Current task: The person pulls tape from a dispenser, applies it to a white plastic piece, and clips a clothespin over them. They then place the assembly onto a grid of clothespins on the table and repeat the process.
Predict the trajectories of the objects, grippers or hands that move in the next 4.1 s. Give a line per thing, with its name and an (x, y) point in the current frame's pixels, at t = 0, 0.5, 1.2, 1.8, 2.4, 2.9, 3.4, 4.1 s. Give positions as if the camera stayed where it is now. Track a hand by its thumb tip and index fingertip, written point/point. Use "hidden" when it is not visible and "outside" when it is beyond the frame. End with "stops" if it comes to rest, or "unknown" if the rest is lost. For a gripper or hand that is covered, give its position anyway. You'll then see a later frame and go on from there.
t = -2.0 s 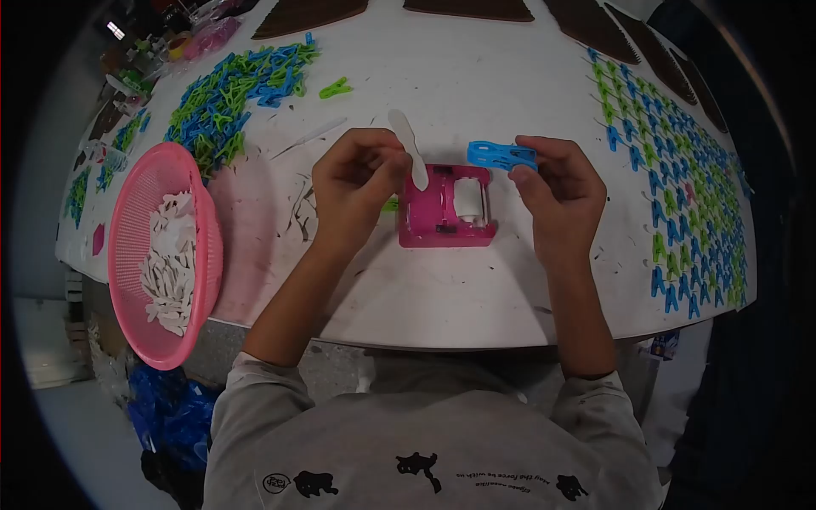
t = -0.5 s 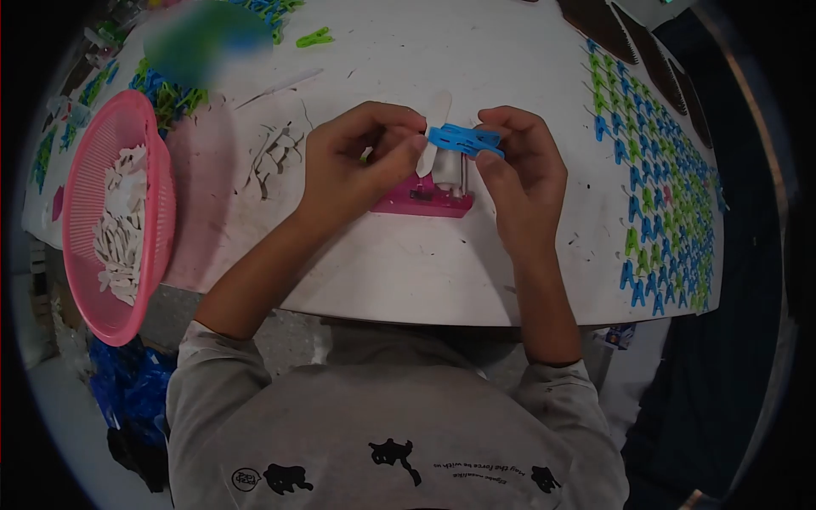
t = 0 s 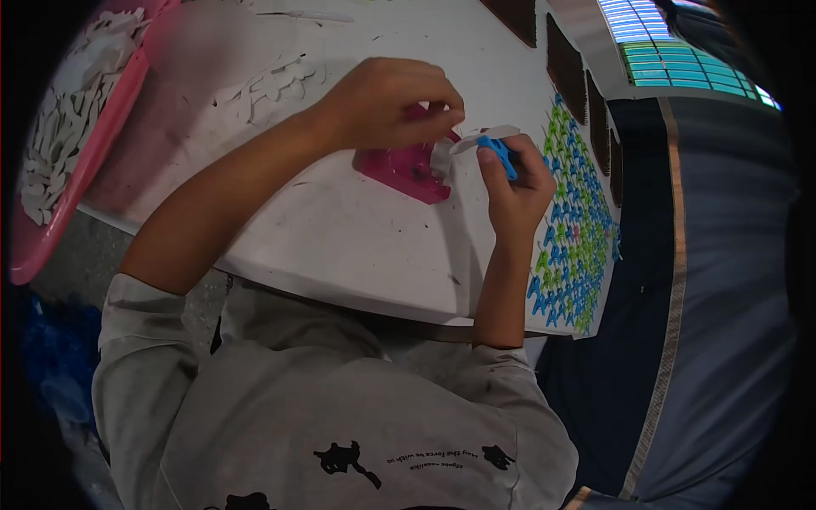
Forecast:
blue clothespin: (498, 156) (477, 153) (472, 152) (470, 159) (475, 166) (481, 173) (491, 173) (558, 214)
flat white plastic piece: (482, 138) (453, 141) (452, 145) (447, 149) (452, 154) (462, 166) (469, 164) (548, 201)
right hand: (473, 154)/(487, 138) (457, 147)/(468, 134) (454, 154)/(461, 138) (456, 161)/(458, 147) (464, 171)/(464, 152) (473, 182)/(476, 164) (485, 182)/(488, 167) (544, 207)/(559, 193)

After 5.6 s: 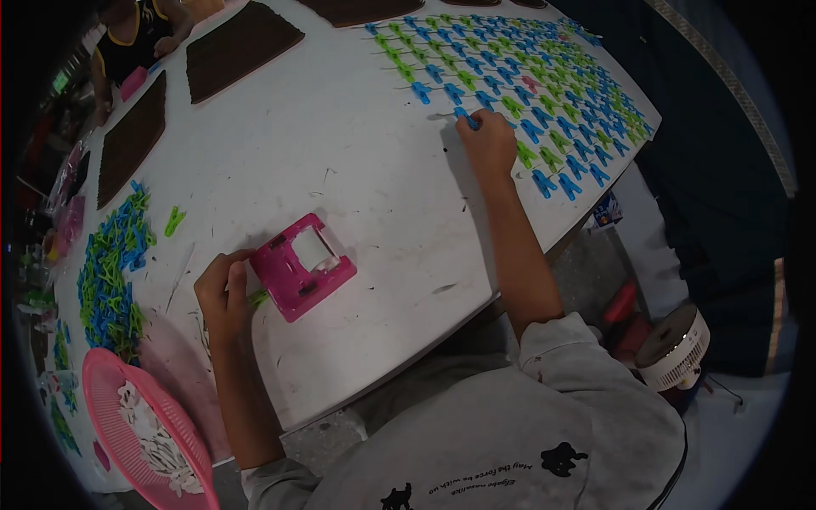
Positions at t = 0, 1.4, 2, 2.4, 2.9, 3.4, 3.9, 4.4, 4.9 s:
blue clothespin: (467, 119) (469, 120) (473, 117) (473, 116) (473, 116) (471, 115) (428, 108) stops
left hand: (238, 260)/(248, 254) (239, 260)/(248, 254) (236, 260)/(249, 253) (237, 259)/(251, 253) (240, 260)/(247, 254) (229, 258)/(236, 254) (165, 276)/(156, 270) (204, 296)/(193, 281) (209, 284)/(201, 280)
right hand: (461, 120)/(474, 122) (468, 132)/(480, 133) (472, 127)/(484, 130) (473, 125)/(483, 130) (473, 127)/(484, 130) (471, 127)/(485, 131) (411, 124)/(423, 116) (376, 143)/(379, 138) (329, 183)/(328, 179)

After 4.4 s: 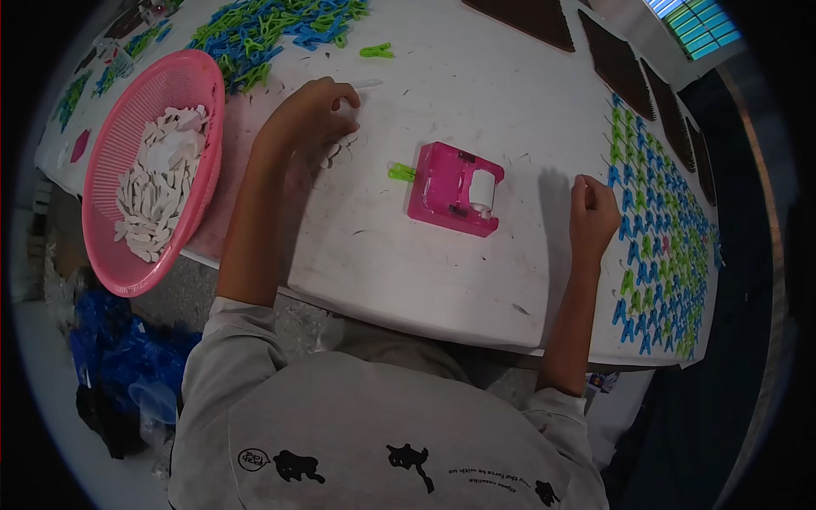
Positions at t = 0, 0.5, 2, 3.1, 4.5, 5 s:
flat white plastic piece: hidden hidden (485, 168) (492, 177) (488, 182) (491, 185)
left hand: (351, 124)/(354, 104) (365, 120)/(363, 111) (474, 176)/(477, 145) (474, 173)/(492, 161) (467, 180)/(478, 167) (471, 183)/(475, 168)
right hand: (582, 181)/(585, 180) (541, 169)/(542, 166) (498, 190)/(507, 178) (496, 189)/(500, 173) (509, 198)/(505, 189) (513, 199)/(509, 189)

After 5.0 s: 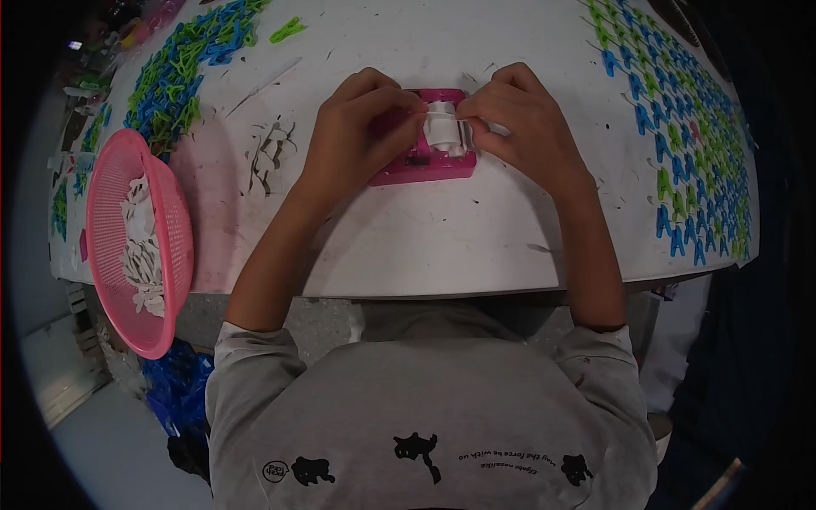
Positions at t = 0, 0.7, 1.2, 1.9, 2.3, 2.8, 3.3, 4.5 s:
green clothespin: (288, 31) (288, 31) (288, 31) (288, 31) outside (446, 71) (424, 99) (428, 101)
flat white plastic piece: (444, 116) (449, 107) (414, 100) (234, 61) (249, 57) (361, 72) (392, 89) (395, 98)
left hand: (416, 124)/(414, 106) (417, 123)/(418, 110) (400, 118)/(404, 99) (216, 59)/(216, 63) (227, 55)/(229, 48) (342, 85)/(347, 70) (374, 99)/(376, 72) (379, 104)/(380, 79)
right hand: (482, 123)/(469, 114) (473, 102)/(448, 90) (411, 109)/(375, 91) (288, 30)/(273, 9) (313, 5)/outside (455, 90)/(454, 59) (427, 116)/(424, 84) (427, 119)/(423, 92)

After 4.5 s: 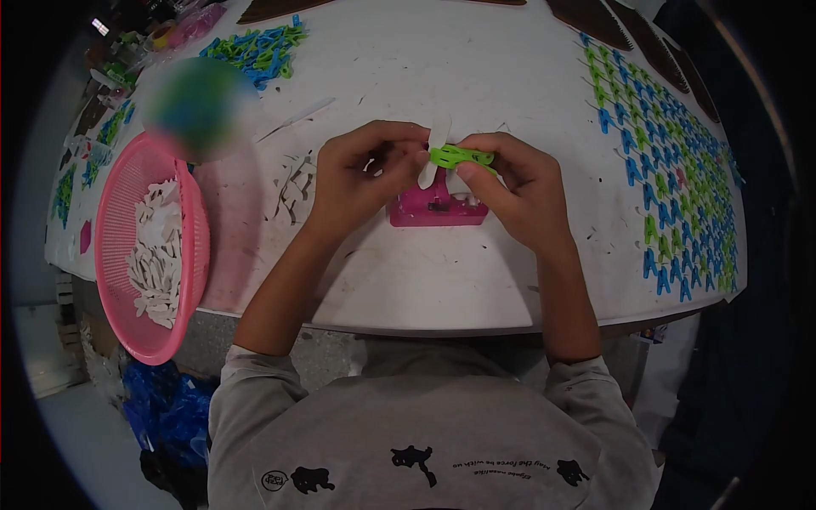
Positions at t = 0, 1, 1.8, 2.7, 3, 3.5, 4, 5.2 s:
green clothespin: (460, 157) (471, 151) (467, 158) (479, 164) (491, 164) (496, 166) (595, 110) (612, 151)
flat white plastic piece: (433, 150) (453, 148) (448, 156) (459, 164) (474, 166) (481, 165) (594, 104) (598, 139)
left hand: (419, 155)/(421, 133) (395, 145)/(393, 142) stops
right hand: (459, 171)/(456, 148) (464, 159)/(457, 140) (467, 166)/(452, 148) (485, 174)/(468, 155) (499, 172)/(488, 159) (510, 167)/(506, 160) (586, 117)/(583, 101) (607, 150)/(610, 160)

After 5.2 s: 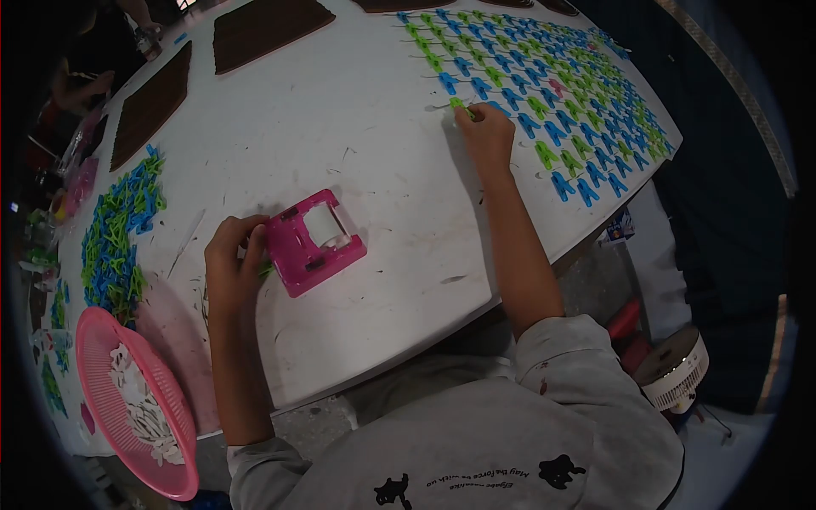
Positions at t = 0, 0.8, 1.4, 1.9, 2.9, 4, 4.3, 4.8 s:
left hand: (260, 229)/(263, 221) (260, 228)/(262, 221) (259, 227)/(263, 221) (259, 228)/(262, 222) (223, 227)/(222, 222) (211, 266)/(189, 249) (216, 294)/(205, 279) (188, 261)/(173, 262)
right hand: (456, 110)/(466, 117) (453, 112)/(465, 120) (461, 122)/(470, 124) (463, 118)/(472, 121) (462, 118)/(473, 122) (382, 140)/(388, 139) (345, 152)/(350, 151) (357, 151)/(357, 146)

